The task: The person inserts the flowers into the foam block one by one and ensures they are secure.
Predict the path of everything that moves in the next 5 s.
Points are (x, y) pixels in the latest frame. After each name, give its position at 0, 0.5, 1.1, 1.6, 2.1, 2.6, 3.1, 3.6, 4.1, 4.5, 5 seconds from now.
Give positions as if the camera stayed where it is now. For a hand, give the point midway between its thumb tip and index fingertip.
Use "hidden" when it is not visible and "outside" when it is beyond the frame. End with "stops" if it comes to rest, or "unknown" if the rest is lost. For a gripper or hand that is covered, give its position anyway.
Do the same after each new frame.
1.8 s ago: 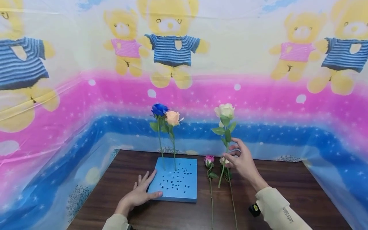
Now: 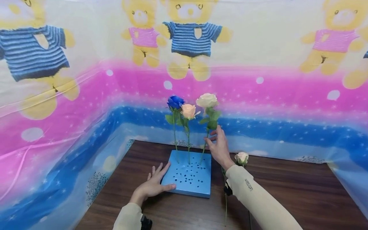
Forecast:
cream-white rose: (208, 125) (205, 127) (202, 128) stops
pale peach rose: (244, 167) (244, 167) (244, 167) (244, 167) (244, 167) (244, 167) (244, 167) (244, 167) (244, 167) (244, 167) (270, 198)
right hand: (202, 132) (199, 132) (195, 141) (195, 141) (208, 140) (229, 148) (241, 163) (244, 173) (242, 178) (238, 180) (237, 180)

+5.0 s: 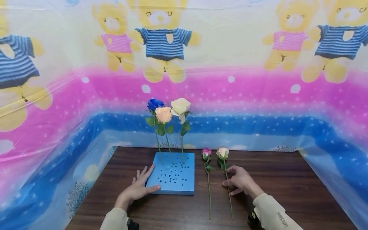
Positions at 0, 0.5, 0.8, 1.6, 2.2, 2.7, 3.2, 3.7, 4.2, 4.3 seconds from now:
pale peach rose: (228, 180) (228, 180) (229, 179) (229, 172) (232, 161) (233, 156) (233, 147) (232, 139) (230, 134) (229, 135)
right hand: (220, 175) (221, 174) (221, 174) (222, 167) (224, 157) (225, 151) (225, 143) (224, 138) (221, 135) (221, 135)

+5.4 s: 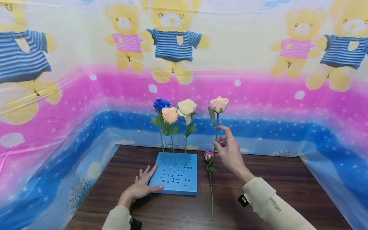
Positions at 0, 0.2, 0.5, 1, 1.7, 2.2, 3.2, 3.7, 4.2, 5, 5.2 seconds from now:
pale peach rose: (216, 132) (213, 132) (209, 132) (197, 134) (176, 138) (165, 141) (162, 142) stops
right hand: (209, 133) (206, 133) (202, 133) (190, 135) (171, 139) (161, 142) (158, 143) (158, 144) (163, 144) (188, 147) (196, 150)

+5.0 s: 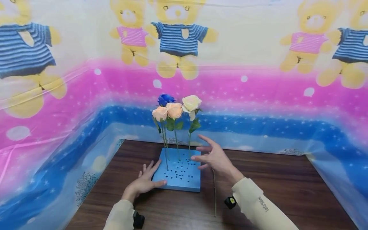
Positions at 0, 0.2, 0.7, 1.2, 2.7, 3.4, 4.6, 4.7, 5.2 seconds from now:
magenta-pink rose: (214, 178) (214, 178) (214, 178) (214, 178) (214, 178) (217, 171) (214, 137) (212, 135) (199, 135)
right hand: (191, 144) (200, 147) (212, 155) (215, 165) (209, 174) (211, 167) (207, 139) (205, 138) (193, 137)

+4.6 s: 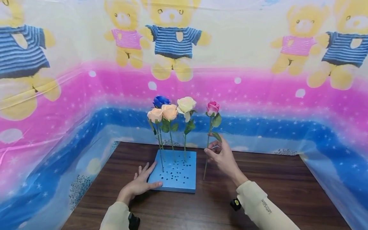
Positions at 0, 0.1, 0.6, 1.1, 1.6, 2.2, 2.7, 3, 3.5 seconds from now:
magenta-pink rose: (209, 137) (206, 136) (194, 135) (185, 138) (180, 138) (178, 139) stops
right hand: (202, 140) (200, 139) (188, 138) (180, 140) (176, 141) (174, 143) (173, 145) (174, 146) unknown

